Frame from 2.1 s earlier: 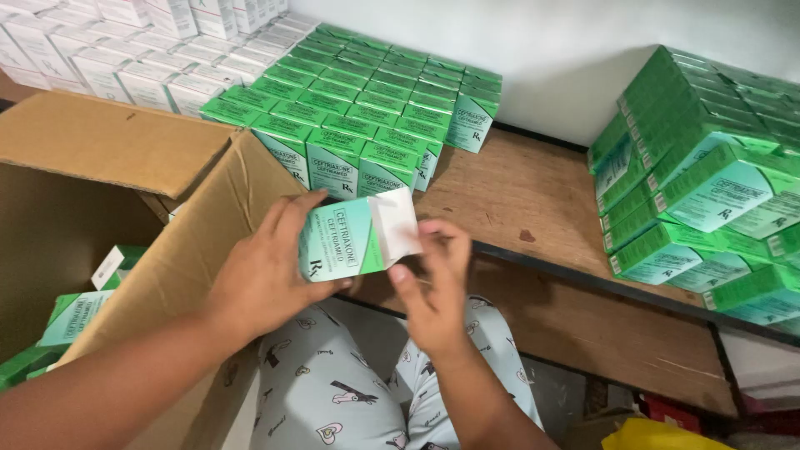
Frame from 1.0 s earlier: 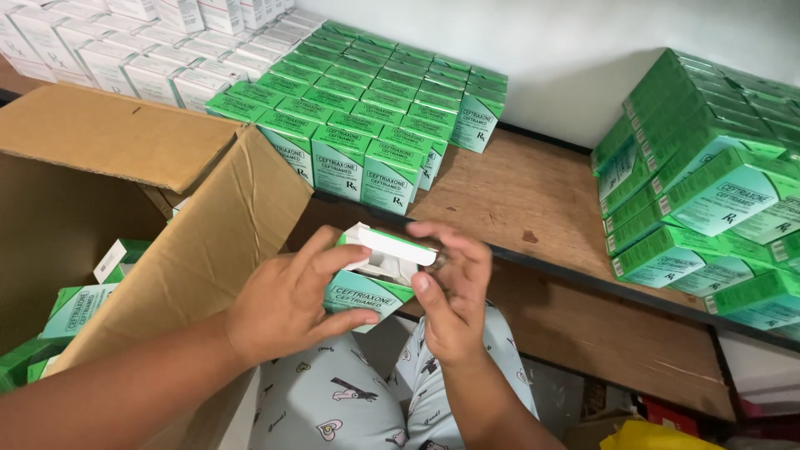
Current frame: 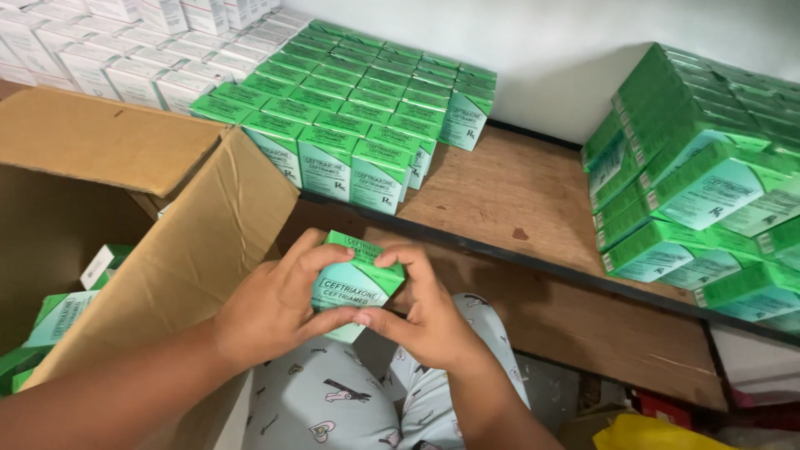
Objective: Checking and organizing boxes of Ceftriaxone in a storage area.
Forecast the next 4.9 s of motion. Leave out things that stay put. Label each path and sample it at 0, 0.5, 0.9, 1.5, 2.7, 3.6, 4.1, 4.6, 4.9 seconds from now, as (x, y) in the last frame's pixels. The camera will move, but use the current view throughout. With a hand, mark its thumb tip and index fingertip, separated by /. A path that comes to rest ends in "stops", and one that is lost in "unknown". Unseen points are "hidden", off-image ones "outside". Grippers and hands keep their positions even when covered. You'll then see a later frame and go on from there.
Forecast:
green Ceftriaxone box: (355, 280) (518, 154) (481, 127) (467, 127) stops
green Ceftriaxone box: hidden hidden hidden hidden hidden (244, 210) (373, 245) (370, 246) (366, 244)
left hand: (354, 316)/(341, 249) (458, 215)/(501, 146) (465, 129)/(477, 98) (410, 146)/(412, 127) outside (139, 162)/(172, 178) (359, 277)/(375, 194) (355, 289)/(370, 207) (350, 276)/(370, 198)
right hand: (361, 317)/(379, 261) (519, 182)/(541, 130) (482, 140)/(500, 96) (480, 133)/(509, 101) outside (287, 247)/(287, 186) (408, 255)/(406, 222) (427, 249)/(427, 211) (398, 259)/(391, 246)

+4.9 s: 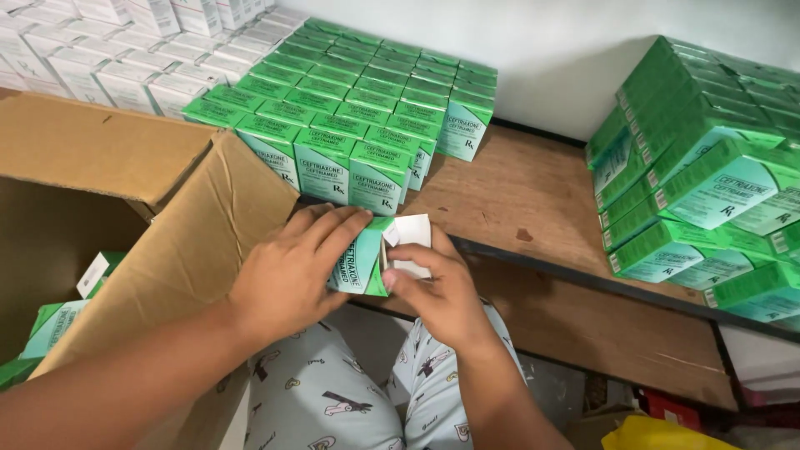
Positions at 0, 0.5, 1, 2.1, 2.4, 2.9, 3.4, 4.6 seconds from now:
green Ceftriaxone box: (360, 259) (355, 258) (355, 257) (367, 278) (369, 280) (369, 279) (363, 269) (367, 269)
white tray with vials: hidden (402, 248) (400, 248) (461, 265) (457, 267) (425, 264) (420, 253) hidden
folded white leaflet: hidden (395, 261) (397, 261) (536, 228) (536, 231) (477, 238) (407, 268) hidden
left hand: (345, 291)/(362, 212) (339, 299)/(355, 208) (338, 298)/(353, 211) (355, 319)/(365, 230) (358, 322)/(367, 233) (366, 317)/(369, 230) (351, 313)/(359, 222) (370, 316)/(363, 219)
right hand: (394, 273)/(386, 260) (427, 250)/(422, 249) (423, 258)/(406, 239) (544, 252)/(538, 247) (548, 255)/(541, 249) (488, 260)/(487, 255) (412, 261)/(437, 244) (427, 284)/(427, 245)

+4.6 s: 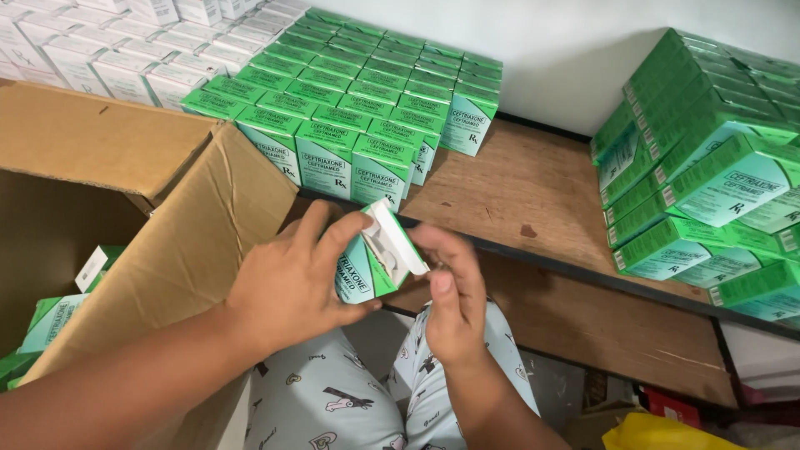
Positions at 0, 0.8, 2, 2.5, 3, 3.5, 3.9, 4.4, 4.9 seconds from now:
green Ceftriaxone box: (369, 262) (350, 265) (464, 143) stops
green Ceftriaxone box: hidden hidden hidden hidden hidden outside (221, 278) (372, 223) (360, 253)
left hand: (371, 310)/(365, 212) (355, 310)/(368, 203) (439, 158)/(459, 121) (25, 394)/(21, 385) outside outside (147, 353)/(189, 296) (353, 288)/(357, 185) (332, 297)/(347, 203)
right hand: (429, 279)/(430, 239) (364, 294)/(370, 243) (472, 163)/(493, 127) (69, 382)/outside outside outside (255, 242)/(243, 188) (372, 226)/(398, 180) (396, 268)/(398, 205)

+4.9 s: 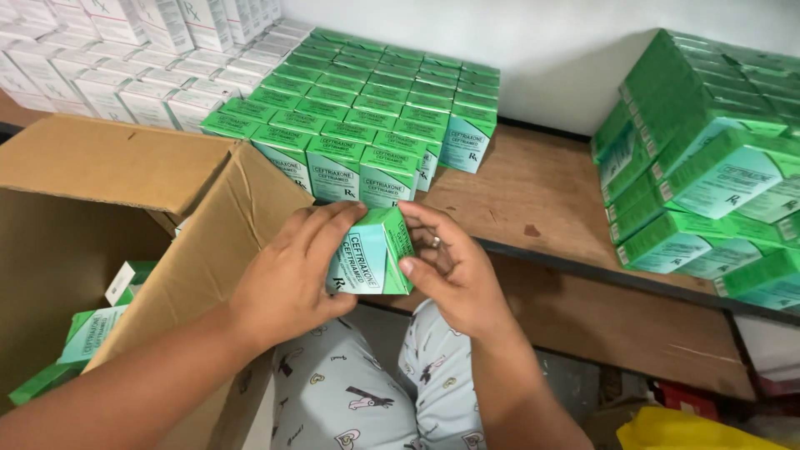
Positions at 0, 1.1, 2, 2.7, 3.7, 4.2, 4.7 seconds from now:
green Ceftriaxone box: (371, 254) (363, 269) (353, 257) (351, 257) (345, 255) (359, 266) (354, 251)
white tray with vials: hidden (401, 262) (423, 235) (413, 241) (396, 242) hidden hidden
left hand: (348, 296)/(358, 208) (338, 304)/(362, 217) (334, 296)/(341, 208) (338, 290)/(342, 207) (327, 289)/(340, 204) (335, 301)/(354, 214) (338, 287)/(333, 206)
right hand: (405, 266)/(404, 208) (409, 265)/(404, 258) (478, 223)/(470, 206) (468, 241)/(466, 218) (414, 264)/(415, 237) (395, 277)/(387, 254) (404, 270)/(388, 250)

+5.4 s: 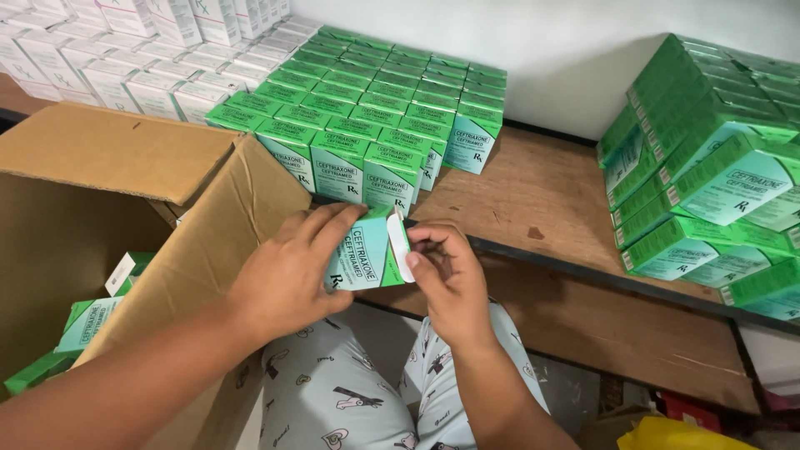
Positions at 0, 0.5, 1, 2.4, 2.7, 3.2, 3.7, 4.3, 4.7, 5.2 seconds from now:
green Ceftriaxone box: (368, 252) (369, 261) (372, 263) (472, 157) stops
green Ceftriaxone box: hidden hidden hidden hidden hidden hidden outside outside (294, 215) (355, 270)
left hand: (343, 295)/(356, 207) (345, 307)/(363, 211) (351, 314)/(369, 211) (464, 176)/(462, 127) (460, 176)/(460, 133) outside outside outside (279, 257)/(240, 168) (366, 311)/(348, 219)
right hand: (410, 257)/(410, 237) (408, 261)/(411, 235) (408, 261)/(410, 233) (476, 173)/(516, 132) (483, 166)/(519, 130) outside outside outside (285, 258)/(322, 183) (401, 295)/(397, 237)

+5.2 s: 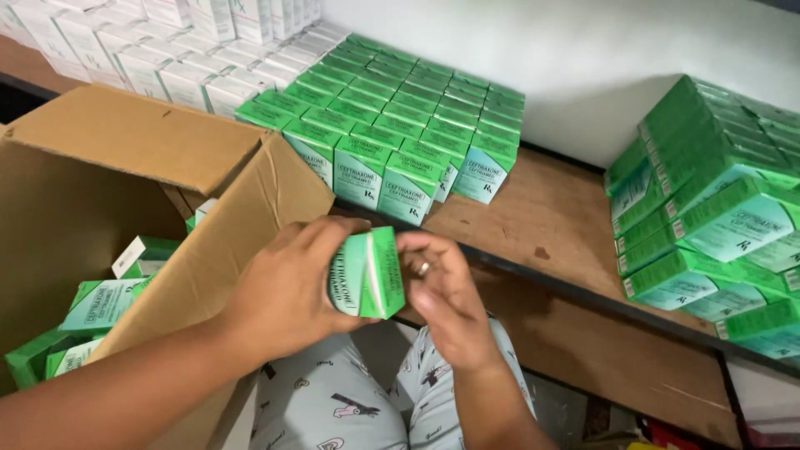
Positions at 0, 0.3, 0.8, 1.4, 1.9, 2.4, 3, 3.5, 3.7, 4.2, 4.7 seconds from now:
white tray with vials: hidden hidden hidden hidden (411, 255) (406, 257) (417, 264) (438, 260) (433, 261) (402, 260) hidden
folded white leaflet: hidden hidden hidden hidden (392, 272) (390, 273) (453, 239) (494, 234) (490, 235) (420, 260) hidden
left hand: (372, 314)/(363, 223) (359, 317)/(367, 229) (364, 311)/(368, 225) (356, 310)/(371, 228) (353, 302)/(349, 223) (347, 305)/(342, 235) (360, 316)/(351, 246) (362, 314)/(349, 244) (360, 315)/(347, 246) (355, 310)/(343, 242) (348, 302)/(344, 217)
right hand: (408, 301)/(408, 244) (384, 282)/(394, 235) (408, 271)/(414, 221) (384, 286)/(387, 272) (448, 253)/(435, 254) (404, 274)/(404, 264) (461, 254)/(454, 244) (501, 250)/(490, 233) (496, 252)/(487, 233) (439, 262)/(438, 262) (405, 277)/(403, 262)

